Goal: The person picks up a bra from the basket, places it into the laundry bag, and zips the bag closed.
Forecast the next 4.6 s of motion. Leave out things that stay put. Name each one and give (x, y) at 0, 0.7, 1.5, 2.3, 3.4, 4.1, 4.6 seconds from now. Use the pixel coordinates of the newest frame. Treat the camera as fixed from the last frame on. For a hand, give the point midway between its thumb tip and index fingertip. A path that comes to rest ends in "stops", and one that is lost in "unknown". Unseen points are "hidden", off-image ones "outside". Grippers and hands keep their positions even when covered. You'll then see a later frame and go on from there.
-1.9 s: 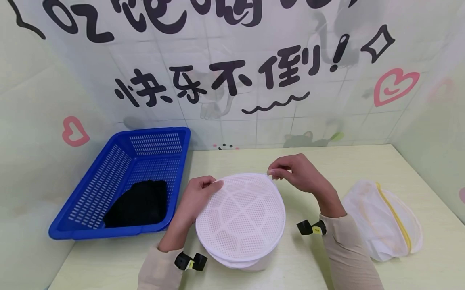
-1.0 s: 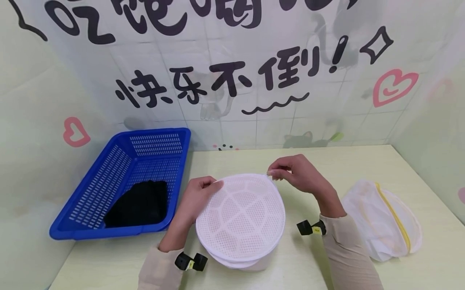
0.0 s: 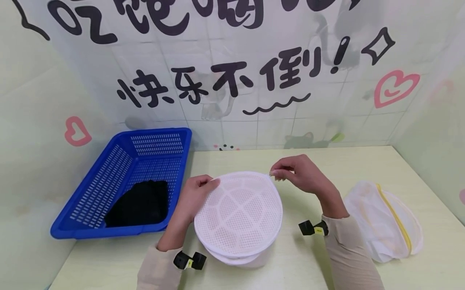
round white mesh laundry bag: (238, 219) (238, 219) (237, 218) (236, 218) (247, 225) (250, 231) (250, 231)
left hand: (212, 183) (211, 182) (209, 181) (209, 181) (218, 187) (228, 191) (226, 189)

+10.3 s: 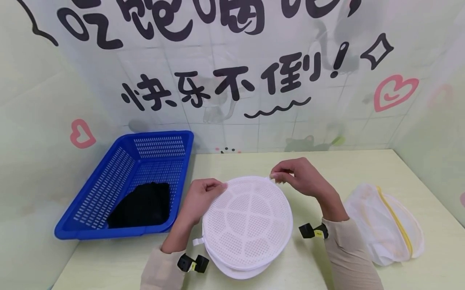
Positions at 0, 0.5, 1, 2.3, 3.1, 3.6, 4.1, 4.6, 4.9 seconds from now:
round white mesh laundry bag: (247, 226) (247, 227) (247, 227) (243, 220) stops

